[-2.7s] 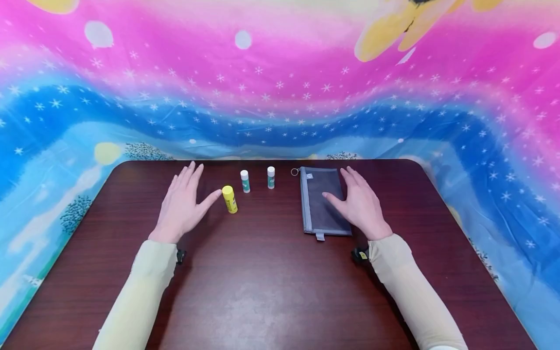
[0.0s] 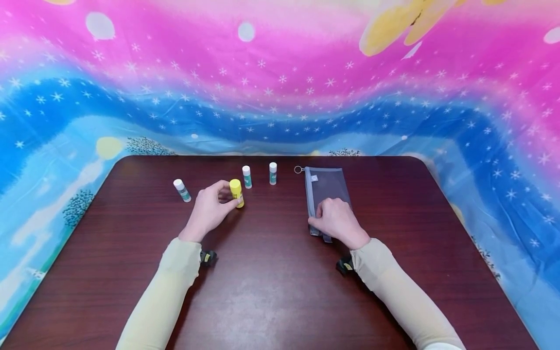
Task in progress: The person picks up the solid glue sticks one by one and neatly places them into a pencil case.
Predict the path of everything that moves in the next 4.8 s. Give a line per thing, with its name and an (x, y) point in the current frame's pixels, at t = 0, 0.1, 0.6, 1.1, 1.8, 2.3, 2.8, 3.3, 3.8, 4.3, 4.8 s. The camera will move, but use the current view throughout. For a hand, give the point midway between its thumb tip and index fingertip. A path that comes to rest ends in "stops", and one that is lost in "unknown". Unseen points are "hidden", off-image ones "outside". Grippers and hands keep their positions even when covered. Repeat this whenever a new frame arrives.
yellow glue stick: (237, 193) (237, 193) (239, 194) (243, 197) (249, 198) (259, 197) (269, 194) (279, 190) (282, 189) (284, 189) (287, 187)
gray mesh pencil case: (329, 199) (329, 199) (327, 197) (321, 195) (315, 193) (311, 192) (310, 193) (309, 194) stops
left hand: (241, 196) (241, 196) (244, 197) (247, 199) (253, 200) (263, 198) (273, 193) (282, 188) (286, 187) stops
right hand: (319, 221) (320, 220) (321, 213) (323, 211) (317, 207) (315, 202) (315, 202) (313, 204) (312, 207) stops

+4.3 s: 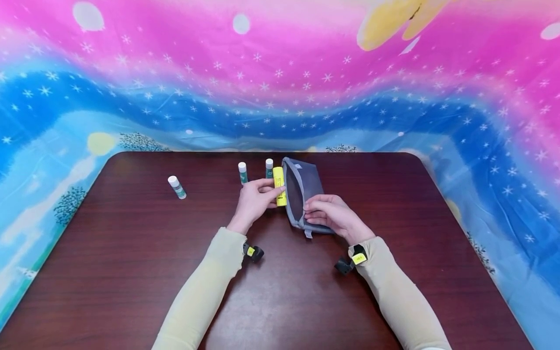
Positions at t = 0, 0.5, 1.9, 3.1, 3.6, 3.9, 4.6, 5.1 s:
yellow glue stick: (280, 187) (283, 185) (311, 184) stops
left hand: (284, 184) (286, 182) (287, 182) (253, 165) (239, 163) (243, 167) (247, 173) (246, 176)

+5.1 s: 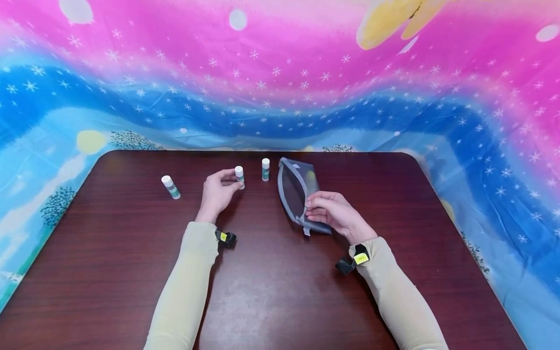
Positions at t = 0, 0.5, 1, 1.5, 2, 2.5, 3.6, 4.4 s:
white and green glue stick: (240, 177) (239, 179) (235, 172) (236, 169) (247, 169) (259, 176) (264, 180) (268, 182)
left hand: (242, 176) (242, 179) (238, 172) (240, 168) (249, 167) (261, 172) (265, 176) (270, 177)

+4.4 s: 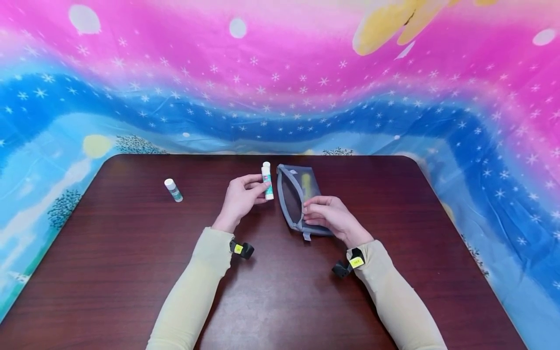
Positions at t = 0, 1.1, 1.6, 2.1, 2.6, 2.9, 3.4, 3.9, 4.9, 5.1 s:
white and green glue stick: (268, 184) (275, 190) (279, 189) (281, 189) (301, 188) stops
left hand: (270, 180) (278, 186) (282, 186) (283, 185) (284, 184) (281, 183) (277, 182) (272, 181) (257, 177) (250, 175)

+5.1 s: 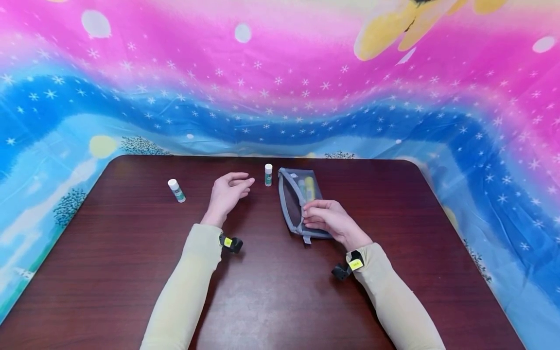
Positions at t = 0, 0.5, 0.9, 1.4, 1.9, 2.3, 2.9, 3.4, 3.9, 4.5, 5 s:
left hand: (252, 177) (240, 176) (230, 178) (220, 176) (210, 175) (198, 173) (169, 166) (167, 173) (170, 180) (176, 185) (177, 189)

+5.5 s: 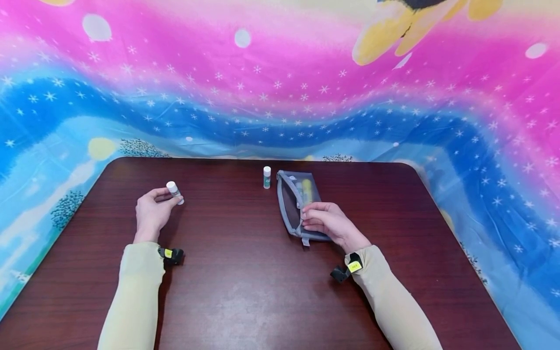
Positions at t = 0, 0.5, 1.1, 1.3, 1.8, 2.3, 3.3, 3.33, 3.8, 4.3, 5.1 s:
white and green glue stick: (175, 193) (175, 192) (182, 188) (184, 186) (192, 183) (197, 180) (213, 182) (213, 182) (220, 184) (232, 188) (248, 193)
left hand: (177, 193) (178, 192) (184, 188) (187, 186) (194, 183) (201, 181) (217, 183) (217, 183) (224, 185) (235, 189) (251, 193)

